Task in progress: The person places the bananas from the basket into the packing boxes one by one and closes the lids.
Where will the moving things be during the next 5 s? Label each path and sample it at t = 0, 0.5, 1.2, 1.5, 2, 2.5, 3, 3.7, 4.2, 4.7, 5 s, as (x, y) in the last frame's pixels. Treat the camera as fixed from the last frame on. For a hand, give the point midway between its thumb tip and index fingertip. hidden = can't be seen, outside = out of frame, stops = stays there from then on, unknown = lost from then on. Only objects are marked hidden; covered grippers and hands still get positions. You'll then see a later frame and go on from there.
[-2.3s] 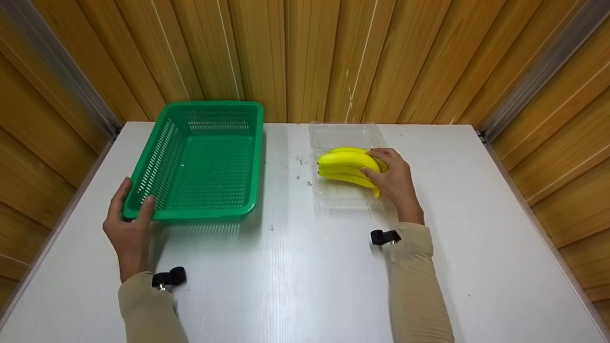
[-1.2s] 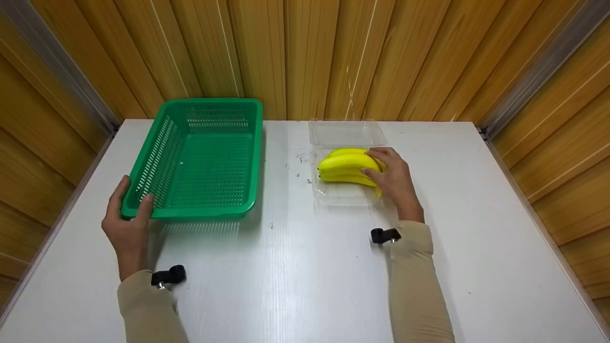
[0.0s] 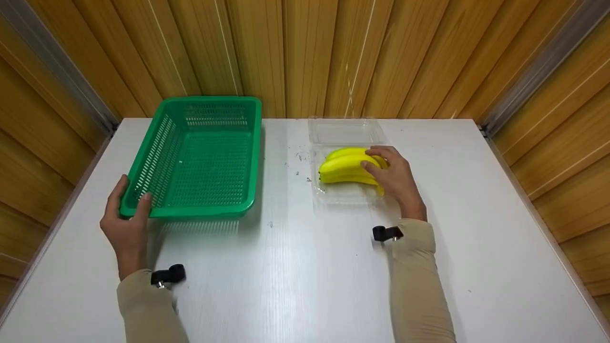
right hand: (369, 160) (373, 157) (390, 151) (399, 152) (398, 158) stops

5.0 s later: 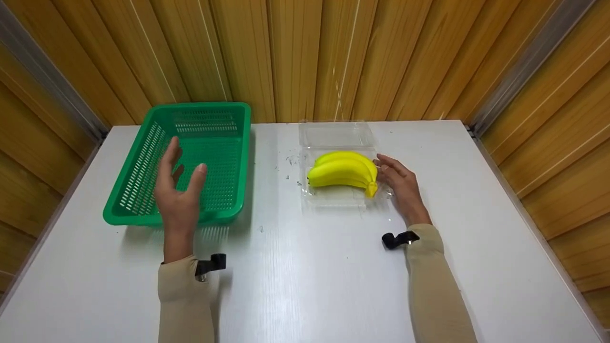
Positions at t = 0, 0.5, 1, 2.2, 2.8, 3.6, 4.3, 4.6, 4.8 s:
left hand: (194, 155) (227, 150) (260, 147) (295, 153) (303, 162) stops

